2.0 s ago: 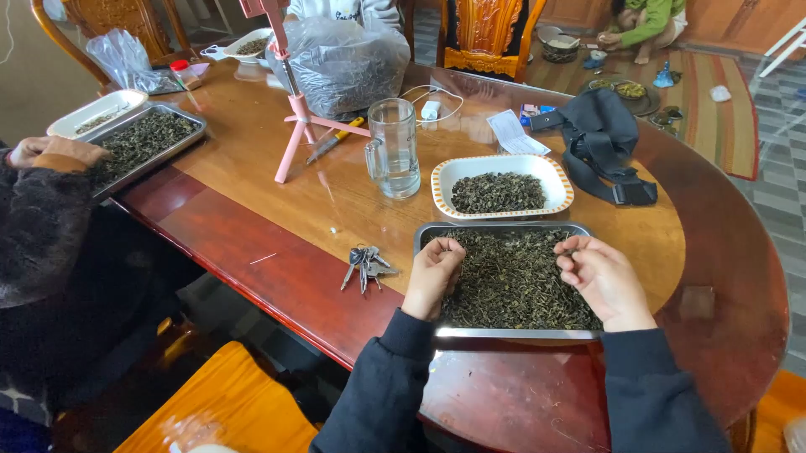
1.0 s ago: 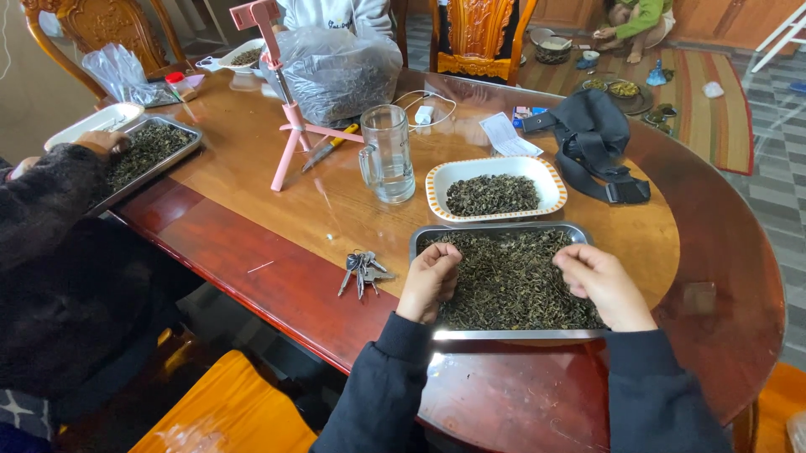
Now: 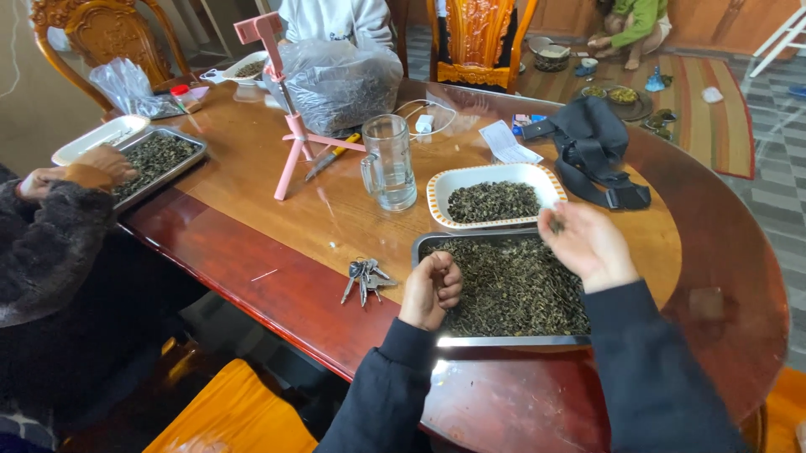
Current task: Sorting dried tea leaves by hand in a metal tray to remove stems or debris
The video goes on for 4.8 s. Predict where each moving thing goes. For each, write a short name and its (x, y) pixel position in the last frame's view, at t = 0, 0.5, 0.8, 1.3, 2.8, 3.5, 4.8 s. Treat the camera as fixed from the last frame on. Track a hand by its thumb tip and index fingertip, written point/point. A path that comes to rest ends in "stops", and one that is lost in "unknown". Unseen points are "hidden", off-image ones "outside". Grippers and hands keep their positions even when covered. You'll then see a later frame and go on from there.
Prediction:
left hand: (448, 261)/(443, 263) (458, 261)/(463, 256) (470, 180)/(472, 178) (500, 225)/(491, 215) (482, 295)/(484, 278) (468, 265)/(472, 264) (473, 266)/(471, 266)
right hand: (562, 205)/(553, 202) (527, 214)/(531, 207) (564, 227)/(564, 221) (548, 237)/(554, 228) (551, 257)/(545, 254) (538, 285)/(537, 280) (530, 277)/(526, 272)

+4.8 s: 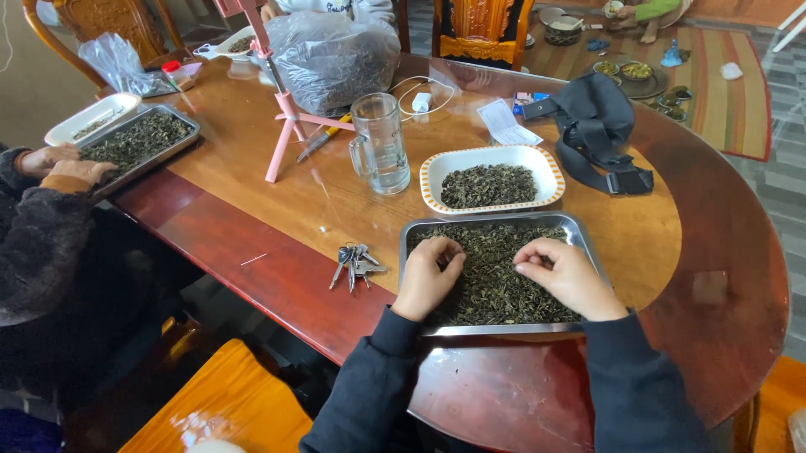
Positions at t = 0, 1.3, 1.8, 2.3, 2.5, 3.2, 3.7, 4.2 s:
left hand: (461, 257)/(459, 257) (456, 253)/(458, 251) (496, 297)/(498, 282) (494, 280)/(492, 275) (475, 263)/(471, 260) (454, 240)/(458, 249) (446, 244)/(441, 250) (452, 238)/(449, 250)
right hand: (518, 269)/(515, 264) (517, 317)/(521, 312) (543, 266)/(539, 264) (575, 244)/(572, 234) (555, 264)/(550, 259) (556, 257)/(556, 246) (526, 291)/(529, 288) (548, 258)/(544, 243)

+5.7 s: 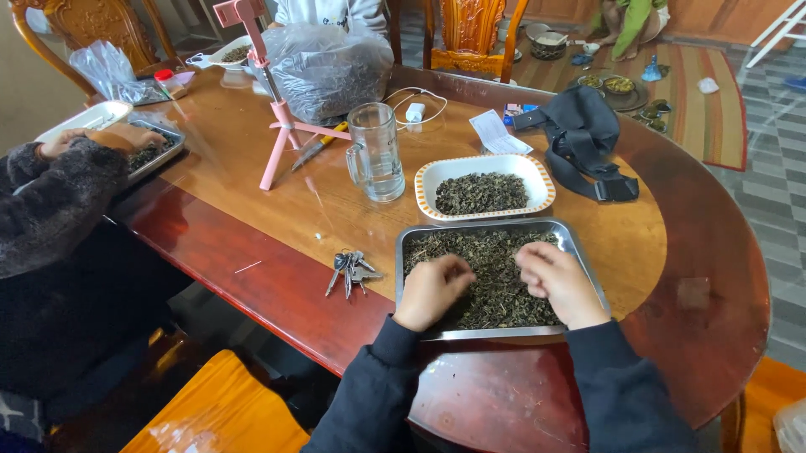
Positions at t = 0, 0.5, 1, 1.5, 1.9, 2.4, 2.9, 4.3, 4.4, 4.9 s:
left hand: (471, 278)/(468, 272) (469, 293)/(469, 287) (459, 261)/(460, 260) (465, 276)/(472, 273) (476, 303)/(472, 296) (469, 284)/(468, 281) (448, 260)/(451, 258) (440, 248)/(436, 252) (441, 250)/(437, 249) (438, 252)/(441, 246)
right hand: (523, 260)/(517, 256) (512, 275)/(507, 266) (521, 270)/(518, 266) (515, 272)/(514, 268) (528, 252)/(528, 252) (521, 263)/(519, 259) (485, 299)/(481, 295) (531, 258)/(527, 252) (542, 254)/(538, 248) (511, 255)/(507, 247)

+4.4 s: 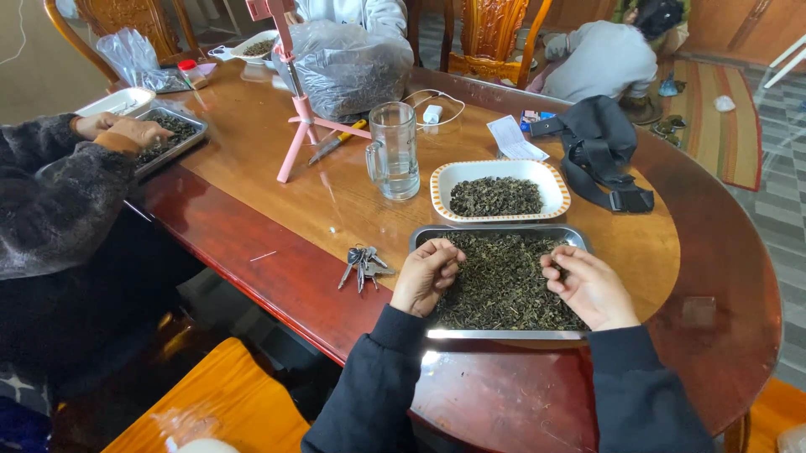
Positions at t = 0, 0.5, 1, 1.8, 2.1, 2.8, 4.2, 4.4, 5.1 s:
left hand: (456, 249)/(452, 247) (453, 250)/(456, 244) (453, 252)/(456, 247) (453, 254)/(457, 248) (456, 256)/(466, 250) (482, 262)/(480, 262) (477, 256)/(477, 253) (478, 256)/(481, 254) (468, 187)/(466, 190)
right hand: (555, 258)/(552, 252) (524, 258)/(520, 250) (529, 254)/(528, 250) (525, 270)/(521, 267) (540, 269)/(536, 265) (552, 248)/(548, 243) (540, 202)/(536, 193) (526, 150)/(528, 156) (555, 234)/(553, 225)

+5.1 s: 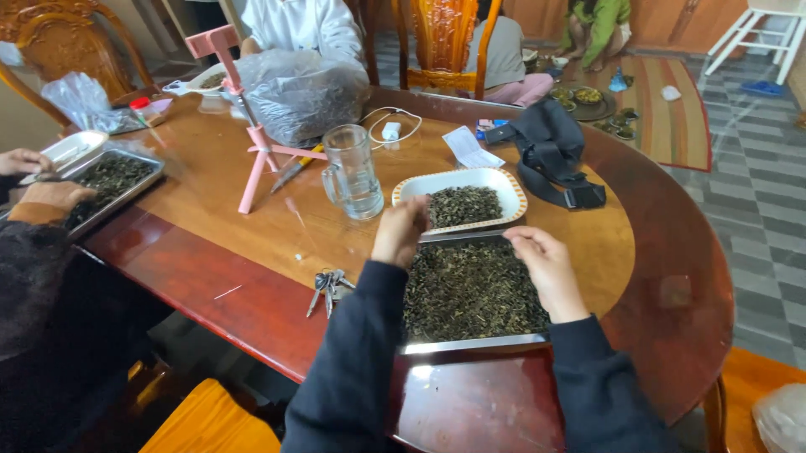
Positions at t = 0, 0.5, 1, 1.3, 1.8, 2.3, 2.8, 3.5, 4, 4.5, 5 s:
left hand: (426, 200)/(425, 203) (477, 265)/(468, 236) (479, 343)/(476, 291) (469, 338)/(471, 289) (451, 300)/(457, 282) (441, 278)/(447, 271) (430, 270)/(437, 264) (449, 283)/(449, 283) (458, 296)/(454, 294) (495, 313)/(493, 309) (453, 287)/(448, 288)
right hand: (512, 238)/(510, 229) (498, 285)/(498, 260) (507, 334)/(489, 276) (493, 339)/(477, 275) (496, 286)/(484, 261) (502, 280)/(496, 272) (490, 291)/(493, 288) (498, 301)/(497, 292) (514, 267)/(510, 263) (516, 260)/(514, 259) (515, 271)/(511, 262)

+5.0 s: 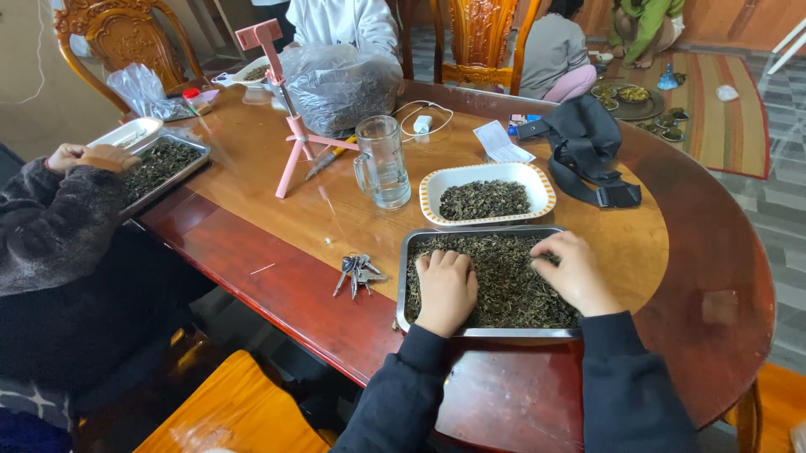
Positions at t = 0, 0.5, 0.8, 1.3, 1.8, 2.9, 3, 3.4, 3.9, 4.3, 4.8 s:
left hand: (473, 275)/(468, 274) (474, 274)/(473, 273) (485, 286)/(481, 282) (470, 267)/(470, 262) (521, 307)/(514, 293) (475, 259)/(476, 241) (471, 256)/(472, 239) (442, 250)/(446, 245) (427, 271)/(418, 251) (429, 283)/(433, 265) (467, 242)/(473, 231)
right hand: (536, 263)/(533, 254) (542, 251)/(541, 244) (533, 253)/(530, 241) (505, 299)/(505, 294) (548, 247)/(549, 236) (566, 290)/(564, 291) (567, 302)/(563, 297) (560, 301)/(562, 298) (566, 275)/(559, 263) (532, 283)/(526, 278) (528, 267)/(523, 263)

